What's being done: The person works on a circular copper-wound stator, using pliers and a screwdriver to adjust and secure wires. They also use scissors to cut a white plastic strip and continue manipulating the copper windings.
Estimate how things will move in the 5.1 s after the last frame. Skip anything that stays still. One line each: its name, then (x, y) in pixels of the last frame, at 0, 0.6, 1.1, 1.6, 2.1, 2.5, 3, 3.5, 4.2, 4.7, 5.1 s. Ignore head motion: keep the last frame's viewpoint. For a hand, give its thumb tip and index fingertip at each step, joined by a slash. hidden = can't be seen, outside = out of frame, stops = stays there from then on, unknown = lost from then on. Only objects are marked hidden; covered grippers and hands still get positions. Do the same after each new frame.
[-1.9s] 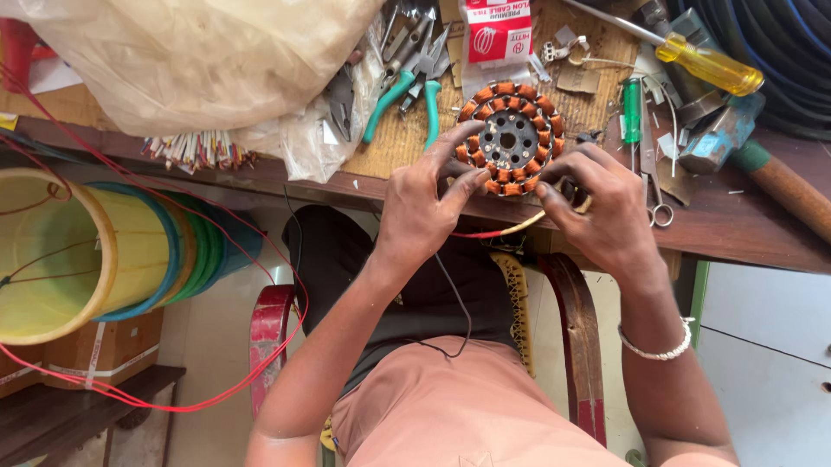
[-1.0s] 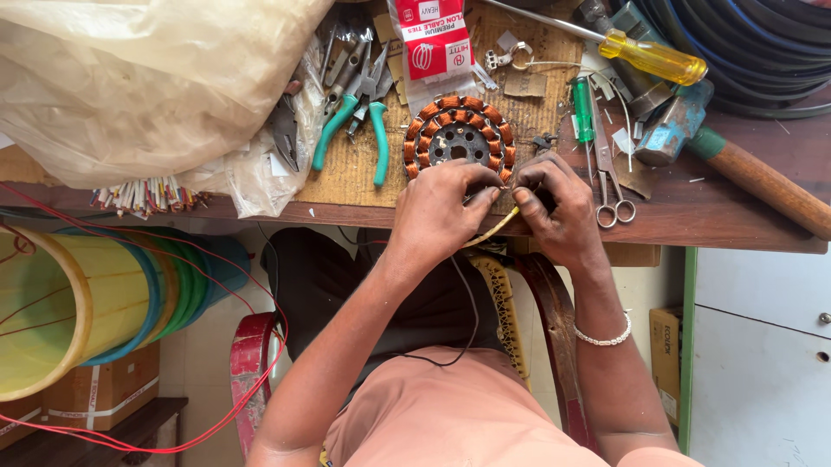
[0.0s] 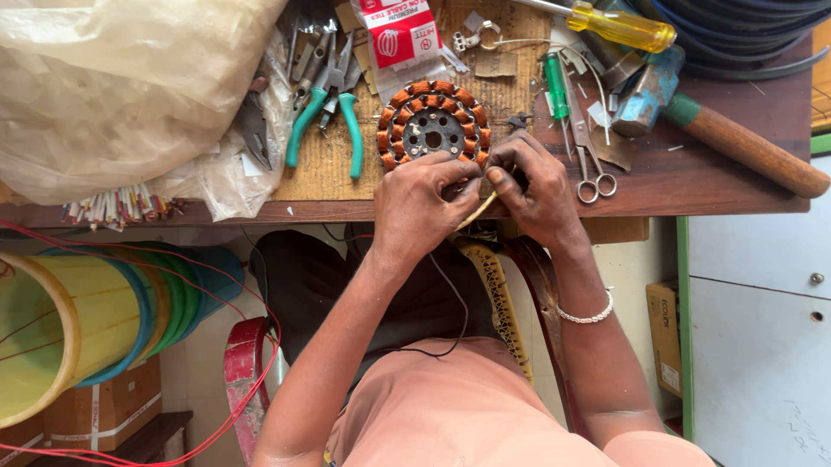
yellow test probe with red lead: (495, 193) (526, 157) (528, 171) (518, 158) (508, 160) stops
thin black lead wire: (460, 298) (461, 300) (449, 299) (448, 293) stops
left hand: (478, 183)/(475, 171) (473, 175)/(468, 157) stops
right hand: (490, 168)/(496, 164) (525, 165)/(539, 160) (519, 178)/(544, 153) (526, 167)/(525, 150) (521, 172)/(517, 157) (520, 173)/(517, 158) stops

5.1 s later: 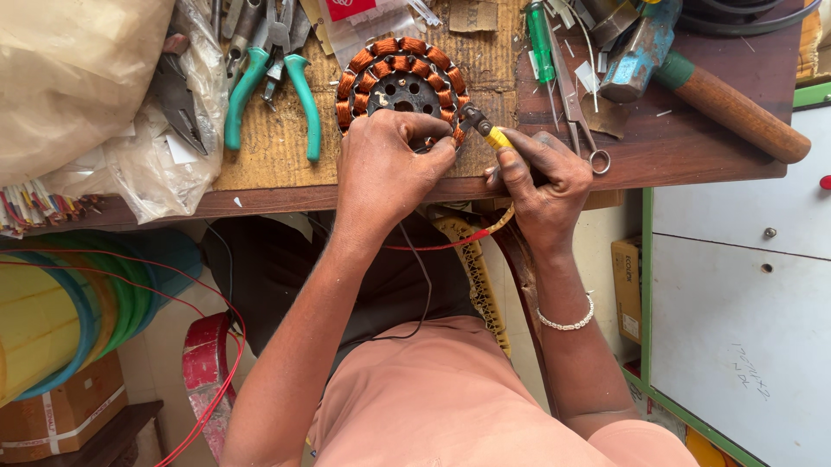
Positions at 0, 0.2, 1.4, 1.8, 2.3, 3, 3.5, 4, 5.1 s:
copper-wound circular stator: (403, 104) (404, 105) (421, 91) (423, 90) (433, 138) (409, 119) (404, 114) (406, 108) (405, 106)
yellow test probe with red lead: (497, 140) (499, 141) (544, 87) stops
thin black lead wire: (428, 280) (429, 282) (479, 256) (479, 256) (479, 256) (479, 256) (479, 256) hidden hidden
left hand: (448, 144)/(446, 126) (453, 142)/(448, 125) (354, 189)/(495, 83) (423, 190)/(503, 40) (479, 182)/(492, 1) (425, 46)/(419, 1) (393, 37)/(374, 27) (390, 24)/(382, 12) (379, 41)/(377, 27)
right hand: (499, 148)/(500, 127) (499, 149)/(501, 129) (618, 215)/(610, 196) (613, 220)/(609, 200) (695, 200)/(682, 191) (660, 174)/(650, 163) (432, 44)/(424, 20) (414, 35)/(409, 22) (407, 40)/(406, 23)

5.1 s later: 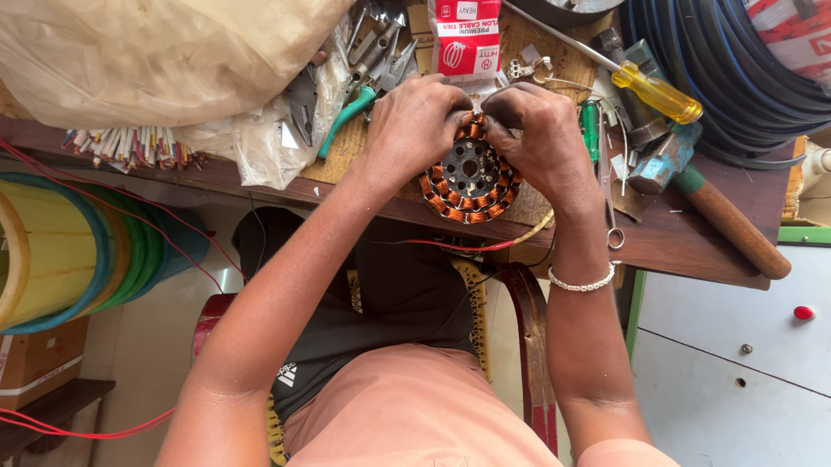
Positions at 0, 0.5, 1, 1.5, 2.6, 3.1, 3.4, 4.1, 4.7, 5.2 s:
green-handled screwdriver: (590, 137) (590, 137) (590, 137) (590, 137) (596, 135) (637, 105) (568, 106) (551, 114) (525, 70) (544, 70)
left hand: (464, 116)/(464, 105) (460, 113)/(461, 95) (443, 114)/(492, 113) (460, 122)/(481, 118) (480, 121)/(472, 110) (433, 119)/(476, 126) (443, 111)/(473, 109) (469, 121)/(467, 106) (467, 123)/(469, 92) (467, 119)/(471, 101)
right hand: (489, 122)/(492, 110) (493, 118)/(486, 109) (650, 174)/(641, 157) (662, 193)/(655, 179) (591, 163)/(618, 127) (636, 121)/(619, 98) (548, 105)/(580, 76) (523, 107)/(554, 97) (497, 75)/(517, 70) (509, 66)/(528, 62)

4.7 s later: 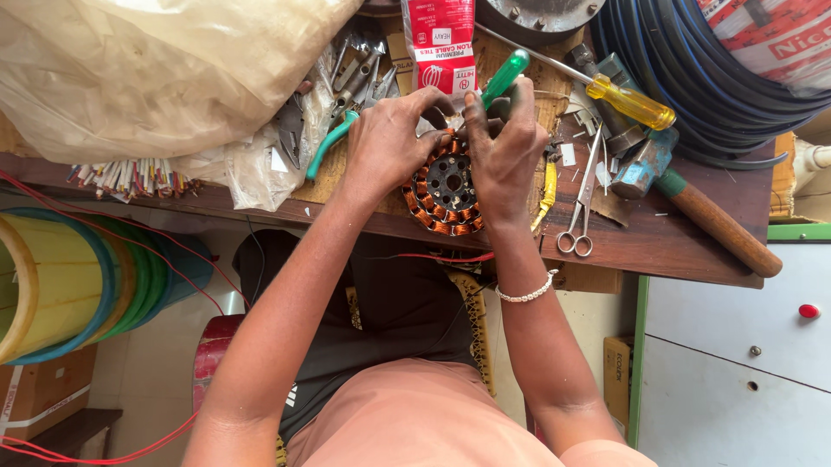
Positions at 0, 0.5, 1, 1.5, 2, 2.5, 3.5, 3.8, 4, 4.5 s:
green-handled screwdriver: (496, 87) (513, 86) (485, 80) (495, 82) (511, 79) (503, 74) (495, 75) (481, 81) (489, 79) (491, 79)
right hand: (469, 92)/(488, 87) (480, 83)/(497, 80) (456, 95)/(487, 76) (460, 87)/(476, 85) (475, 89)/(488, 83) (466, 84)/(485, 80) (461, 84)/(476, 86) (451, 93)/(471, 81) stops

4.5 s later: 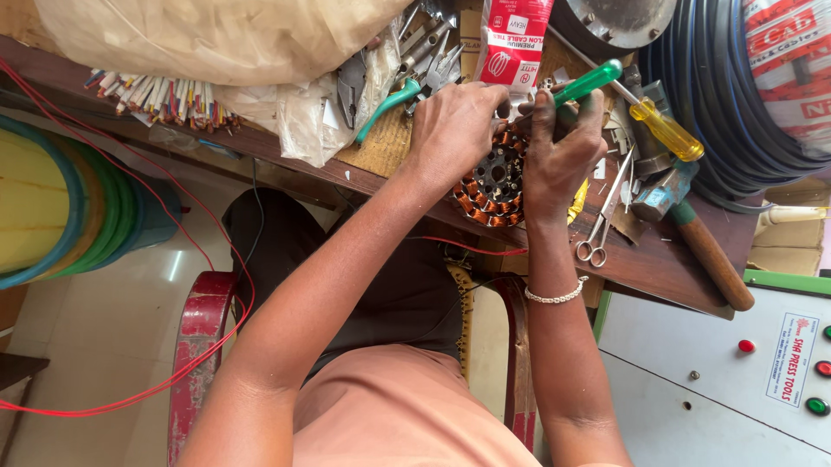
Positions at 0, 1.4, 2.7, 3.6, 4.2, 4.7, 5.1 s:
green-handled screwdriver: (575, 90) (564, 116) (579, 115) (584, 115) (563, 74) (591, 93) (580, 84)
right hand: (542, 91)/(554, 92) (537, 107)/(556, 106) (543, 100)/(569, 104) (549, 107)/(564, 101) (539, 82)/(555, 79) (555, 98)/(568, 94) (540, 94)/(561, 91)

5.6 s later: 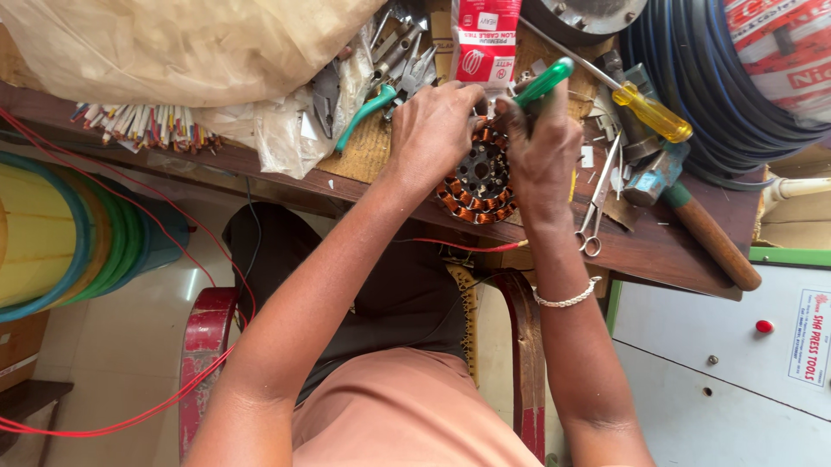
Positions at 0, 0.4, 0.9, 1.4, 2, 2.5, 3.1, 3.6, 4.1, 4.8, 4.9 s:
green-handled screwdriver: (536, 88) (561, 88) (536, 76) (595, 71) (547, 80) (535, 70) (556, 92) (555, 81) (546, 86) (553, 88) (553, 83)
right hand: (503, 95)/(523, 86) (523, 96)/(538, 85) (502, 86)/(533, 68) (558, 83)/(562, 80) (515, 91)/(529, 83) (512, 73)/(532, 66) (523, 91)/(531, 84) (514, 94)/(531, 93) (505, 94)/(526, 91) (510, 90)/(528, 80) (512, 88)/(527, 81)

